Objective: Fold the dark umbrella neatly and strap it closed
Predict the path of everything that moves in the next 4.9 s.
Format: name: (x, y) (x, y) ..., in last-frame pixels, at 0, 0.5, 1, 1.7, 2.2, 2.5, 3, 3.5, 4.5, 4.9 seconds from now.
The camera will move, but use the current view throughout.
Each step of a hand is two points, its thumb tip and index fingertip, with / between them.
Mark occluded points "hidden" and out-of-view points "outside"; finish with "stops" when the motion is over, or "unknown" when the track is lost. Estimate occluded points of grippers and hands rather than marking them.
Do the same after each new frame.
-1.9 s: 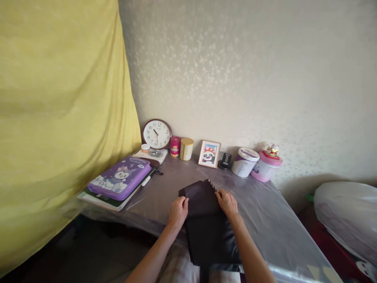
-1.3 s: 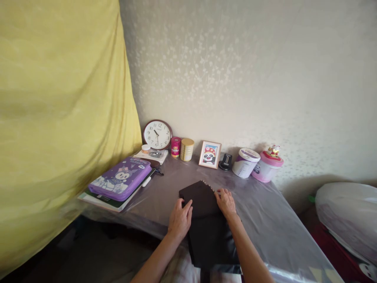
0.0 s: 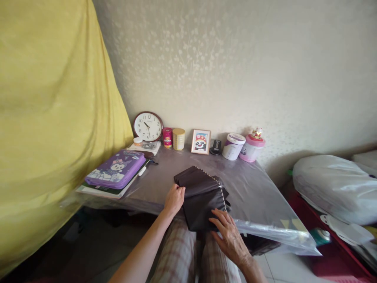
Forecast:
left hand: (184, 188)/(184, 192) (183, 188)/(184, 193) (184, 188)/(184, 192) (183, 187)/(184, 189) (181, 198)/(183, 183) (185, 192)/(180, 179) (182, 192)/(186, 182) (186, 194)/(187, 185) stops
right hand: (216, 230)/(209, 220) (219, 227)/(211, 219) (221, 223)/(214, 221) (219, 201)/(214, 199) (209, 175)/(205, 174) (203, 168)/(201, 168) (198, 167)/(195, 167) (195, 171)/(193, 169) (208, 227)/(204, 215) (209, 228)/(203, 224)

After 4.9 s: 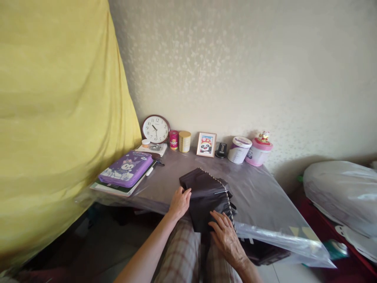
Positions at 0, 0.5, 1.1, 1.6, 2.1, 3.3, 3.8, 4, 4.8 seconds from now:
left hand: (190, 193)/(191, 189) (184, 195)/(188, 187) (195, 194)/(196, 197) (192, 189)/(192, 193) (188, 185)/(188, 189) (192, 189)/(191, 190) stops
right hand: (215, 230)/(208, 226) (213, 206)/(208, 206) (217, 187)/(216, 185) (222, 176)/(222, 177) (212, 176)/(210, 172) (220, 200)/(217, 198) (213, 232)/(205, 222) (216, 231)/(207, 224) (221, 213)/(215, 210)

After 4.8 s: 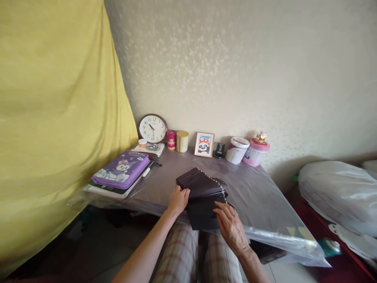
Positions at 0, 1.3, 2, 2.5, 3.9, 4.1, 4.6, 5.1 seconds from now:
dark folding umbrella: (203, 195) (199, 193) (201, 195) (203, 194) (203, 193) (202, 190) (198, 191) (197, 189)
left hand: (189, 190)/(188, 193) (187, 195)/(189, 186) (189, 196)/(189, 188) (187, 194)/(189, 189) (188, 194)/(190, 186) (188, 195)/(189, 187) (183, 201)/(188, 191) (188, 192)/(188, 197)
right hand: (219, 215)/(213, 211) (196, 174)/(193, 175) (205, 179)/(203, 181) (206, 233)/(200, 220) (215, 218)/(208, 216) (214, 208)/(208, 205) (202, 183)/(200, 185) (206, 182)/(203, 182)

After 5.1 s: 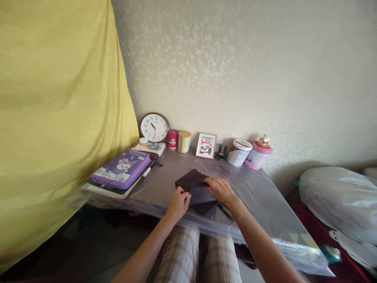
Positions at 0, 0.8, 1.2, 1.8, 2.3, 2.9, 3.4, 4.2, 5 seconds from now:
dark folding umbrella: (199, 192) (200, 191) (199, 190) (198, 190) (201, 191) (204, 190) (205, 188) (205, 190) (211, 196)
left hand: (190, 194)/(190, 200) (186, 194)/(187, 197) (185, 194)/(186, 197) (194, 202)/(190, 190) (193, 203)/(192, 192) (194, 191)/(191, 193) (196, 190)/(193, 188) (195, 191)/(192, 189) (195, 194)/(192, 190)
right hand: (209, 185)/(206, 185) (211, 175)/(209, 176) (206, 180)/(204, 177) (207, 180)/(205, 174) (229, 195)/(227, 194) (227, 204)/(224, 203) (223, 189)/(218, 188) (221, 199)/(220, 195) (237, 199)/(234, 199)

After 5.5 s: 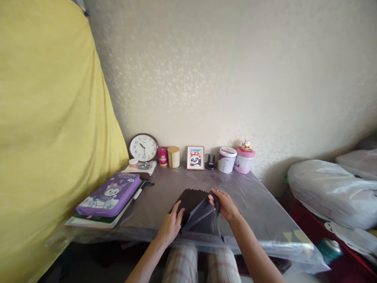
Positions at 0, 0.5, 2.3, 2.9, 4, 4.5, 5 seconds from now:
dark folding umbrella: (197, 210) (193, 209) (195, 209) (197, 216) (194, 219) (197, 218) (198, 219)
left hand: (183, 209)/(181, 201) (187, 215)/(179, 200) (189, 221)/(192, 210) (186, 224)/(185, 229) (193, 253)/(192, 247) (202, 248)/(199, 249) unknown

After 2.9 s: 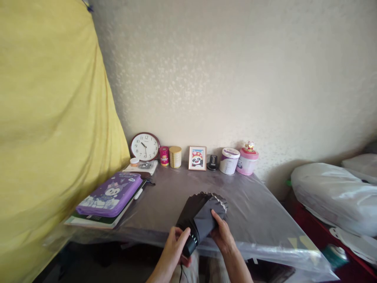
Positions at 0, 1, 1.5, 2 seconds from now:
left hand: (188, 227)/(187, 233) (195, 258)/(194, 251) (206, 254)/(201, 254) unknown
right hand: (210, 210)/(208, 210) (202, 209)/(201, 209) stops

